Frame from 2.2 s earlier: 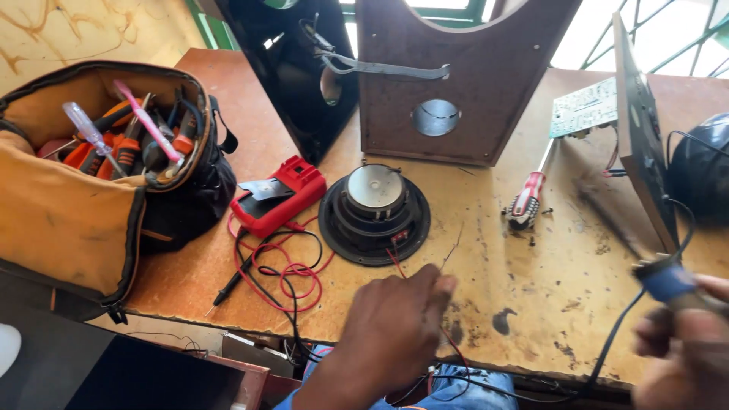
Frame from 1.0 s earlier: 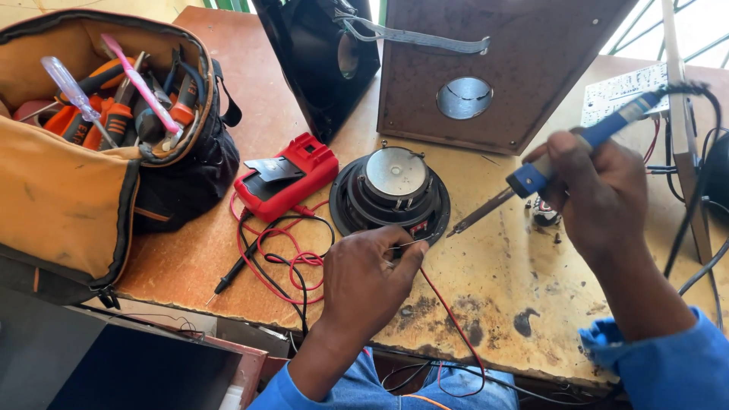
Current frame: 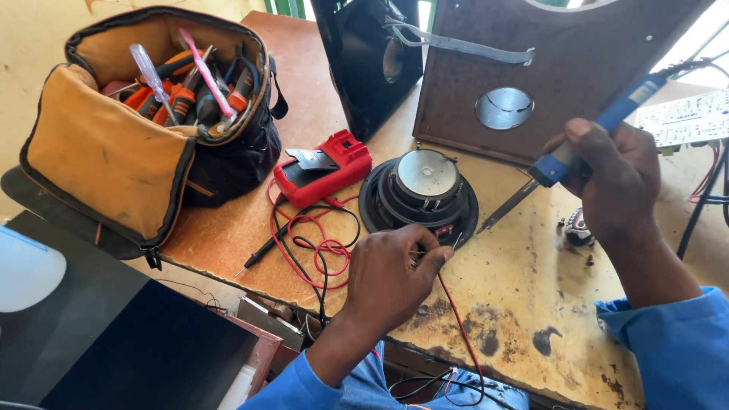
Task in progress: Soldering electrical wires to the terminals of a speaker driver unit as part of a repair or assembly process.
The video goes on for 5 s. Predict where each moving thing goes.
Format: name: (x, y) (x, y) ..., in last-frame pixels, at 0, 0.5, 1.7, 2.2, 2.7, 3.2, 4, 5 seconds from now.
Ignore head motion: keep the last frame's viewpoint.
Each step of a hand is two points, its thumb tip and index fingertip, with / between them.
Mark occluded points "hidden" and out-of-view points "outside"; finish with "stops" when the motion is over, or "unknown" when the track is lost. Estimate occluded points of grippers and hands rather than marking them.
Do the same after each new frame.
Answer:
blue soldering iron: (551, 169) (532, 172) (523, 175) (525, 172) (522, 176) (524, 174) (530, 171) (508, 187)
coil of silver solder wire: (419, 255) (412, 252) (412, 253) (414, 252) (414, 252) (418, 248) (402, 249) (400, 262)
left hand: (449, 250)/(433, 258) (442, 246)/(426, 255) (443, 245)/(426, 254) (442, 244)/(427, 253) (443, 244)/(427, 252) (444, 241)/(427, 249) (437, 228)/(413, 256) (416, 245)/(402, 262)
right hand: (574, 124)/(547, 148) (560, 130)/(532, 155) (549, 133)/(521, 160) (552, 132)/(531, 167) (548, 132)/(524, 160) (550, 133)/(524, 161) (563, 131)/(540, 164) (531, 153)/(509, 170)

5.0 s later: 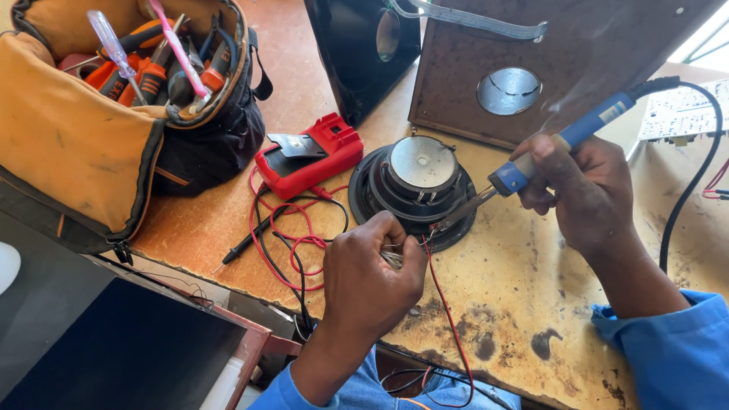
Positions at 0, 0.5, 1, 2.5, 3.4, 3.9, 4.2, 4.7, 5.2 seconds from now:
blue soldering iron: (513, 177) (518, 175) (513, 173) (514, 175) (517, 173) (624, 127) (672, 100) (651, 103) (637, 103)
red and black speaker wire: (452, 326) (452, 326) (452, 326) (453, 330) (444, 337) (456, 337) (487, 328) (480, 376) (481, 383)
coil of silver solder wire: (393, 257) (395, 256) (395, 255) (404, 260) (414, 268) (448, 268) hidden hidden hidden
left hand: (411, 240)/(395, 257) (411, 239)/(395, 257) (412, 238)/(396, 257) (437, 254)/(412, 258) (433, 263)/(422, 267) (475, 257)/(460, 264) (528, 235)/(510, 241) (515, 271)/(496, 266) (499, 292)/(489, 265)
right hand: (541, 139)/(515, 158) (547, 134)/(518, 160) (542, 133)/(516, 162) (541, 134)/(518, 167) (547, 133)/(520, 161) (693, 80)/(629, 118) outside/(678, 94) outside/(656, 104) (727, 68)/(649, 102)

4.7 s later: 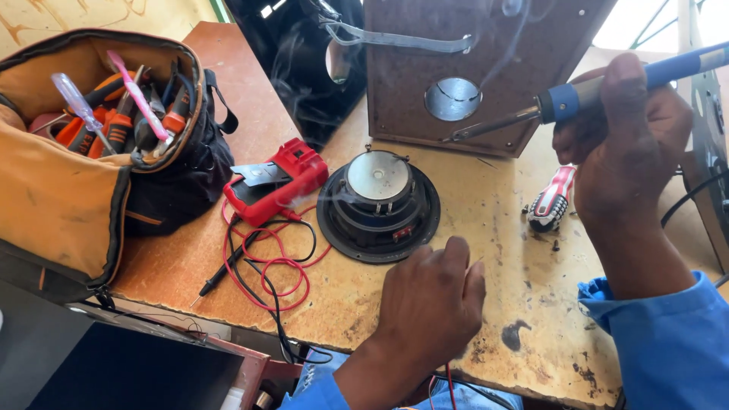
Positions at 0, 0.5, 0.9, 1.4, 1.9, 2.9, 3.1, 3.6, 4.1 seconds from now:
blue soldering iron: (560, 102) (549, 104) (555, 100) (564, 154) (585, 160) (579, 183) (557, 227) (544, 248) (536, 268)
red and black speaker wire: (449, 377) (449, 384) (433, 396) (479, 262) (480, 259) (465, 223) (415, 356) (431, 325) (425, 331)
coil of silver solder wire: hidden hidden hidden (438, 284) (450, 304) (441, 288) (440, 242) (456, 205) (449, 213)
left hand: (476, 270)/(458, 268) (464, 292)/(451, 267) (451, 309)/(448, 253) (476, 259)/(432, 233) (479, 259)/(438, 237) (472, 235)/(471, 252) (463, 198)/(461, 218) (466, 150)/(471, 167) (462, 162)/(467, 177)
right hand: (624, 61)/(568, 102) (610, 67)/(563, 101) (586, 117)/(586, 87) (536, 246)/(573, 183) (509, 285)/(606, 198) (496, 250)/(566, 227) (574, 297)/(550, 261) (556, 303)/(544, 267) (545, 312)/(535, 287)

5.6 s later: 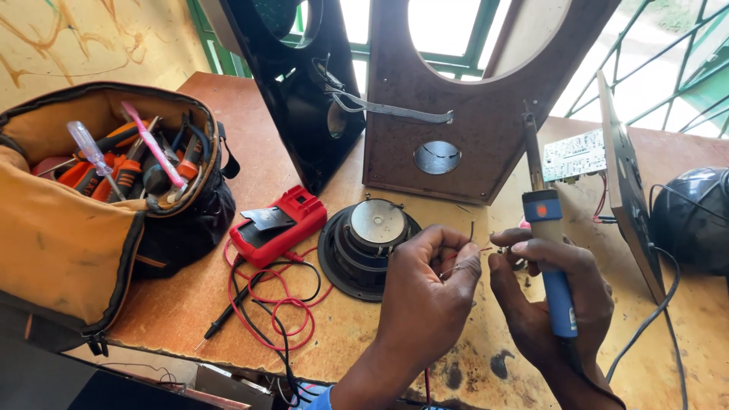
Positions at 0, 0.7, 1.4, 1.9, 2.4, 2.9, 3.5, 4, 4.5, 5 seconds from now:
blue soldering iron: (542, 208) (544, 215) (533, 206) (491, 285) (490, 293) (490, 296) (519, 199) (524, 204) (529, 203) (534, 201)
red and black speaker wire: (427, 384) (439, 390) (423, 376) (405, 349) (404, 352) (403, 352) (405, 379) (417, 388) (401, 283) (463, 263)
coil of silver solder wire: (447, 274) (449, 285) (431, 265) (411, 230) (412, 233) (413, 233) (431, 266) (444, 276) (368, 313) (423, 283)
left hand: (477, 248)/(476, 261) (481, 258)/(479, 274) (449, 243)/(451, 252) (423, 212)/(425, 226) (424, 213)/(427, 226) (428, 213)/(432, 224) (458, 249)/(453, 263) (464, 257)/(461, 276) (403, 273)/(402, 294) (456, 260)/(452, 281)
right hand: (493, 255)/(523, 252) (495, 256)/(520, 269) (472, 272)/(507, 260) (491, 347)/(481, 340) (492, 355)/(481, 345) (495, 358)/(486, 348) (471, 251)/(504, 254) (476, 255)/(509, 256) (631, 223)/(635, 219) (490, 271)/(536, 250)

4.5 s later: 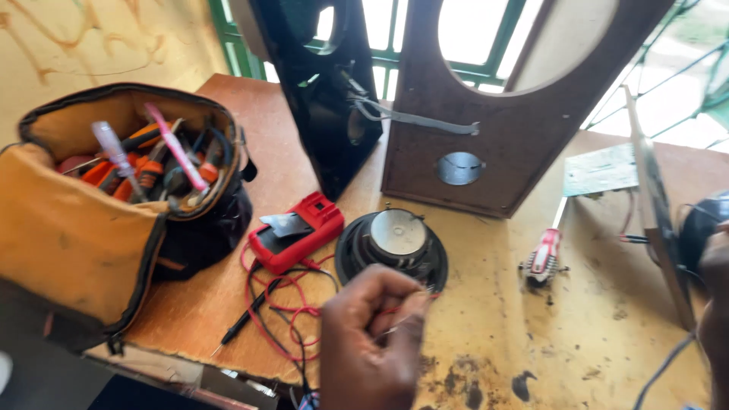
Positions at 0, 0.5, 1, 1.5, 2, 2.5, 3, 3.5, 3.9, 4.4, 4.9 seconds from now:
blue soldering iron: (573, 218) (578, 217) (598, 205) (604, 211) (595, 224) (585, 233) (637, 251) (672, 306) (684, 317) stops
red and black speaker wire: (434, 296) (499, 278) (471, 275) (486, 251) (510, 248) (512, 256) (519, 255) (522, 260) (523, 264) stops
coil of silver solder wire: (399, 326) (456, 297) (433, 249) (447, 277) (463, 307) (462, 309) (469, 303) (474, 305) stops
left hand: (437, 285)/(434, 308) (491, 275)/(486, 296) (452, 247)/(464, 259) (522, 294)/(502, 324) (519, 285)/(509, 307) (517, 295)/(508, 310) (521, 285)/(519, 299) (524, 287)/(521, 304) stops
right hand: (672, 241)/(676, 237) (526, 287)/(578, 269) (529, 261)/(585, 258) (522, 247)/(576, 257) (521, 259)/(567, 270) (529, 276)/(571, 283) (700, 289)/(668, 238) outside/(704, 294) outside/(718, 290) outside/(718, 292) outside/(715, 294)

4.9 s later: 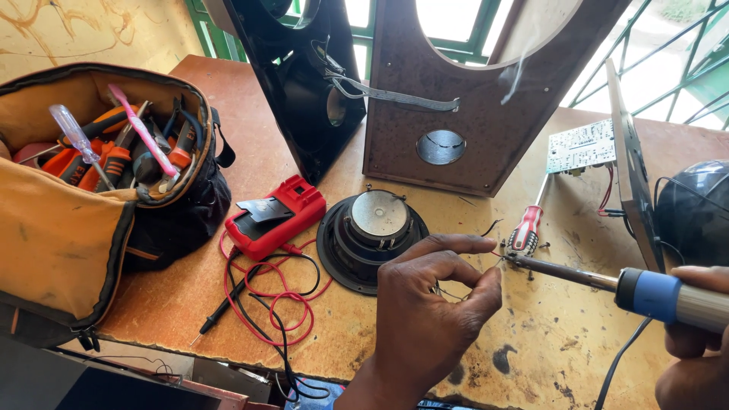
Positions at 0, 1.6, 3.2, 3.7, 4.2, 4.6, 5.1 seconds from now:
blue soldering iron: (652, 295) (663, 293) (691, 273) (608, 219) (591, 231) (575, 217) (577, 211)
red and black speaker wire: (493, 251) (491, 251) (483, 260) (491, 231) (405, 384) (527, 198) (527, 198)
coil of silver solder wire: (449, 294) (447, 296) (453, 305) (466, 306) (481, 308) (495, 309) (499, 311)
left hand: (495, 271)/(491, 290) (495, 277)/(489, 293) (486, 292)/(480, 308) (489, 292)/(477, 307) (521, 258)/(514, 272) (536, 241)/(530, 252) (541, 241)/(526, 256)
right hand: (724, 297)/(679, 268) (705, 272)/(676, 273) outside/(718, 263) (562, 263)/(605, 246) (491, 271)/(563, 259) (486, 249)/(541, 251) (513, 242)/(557, 241)

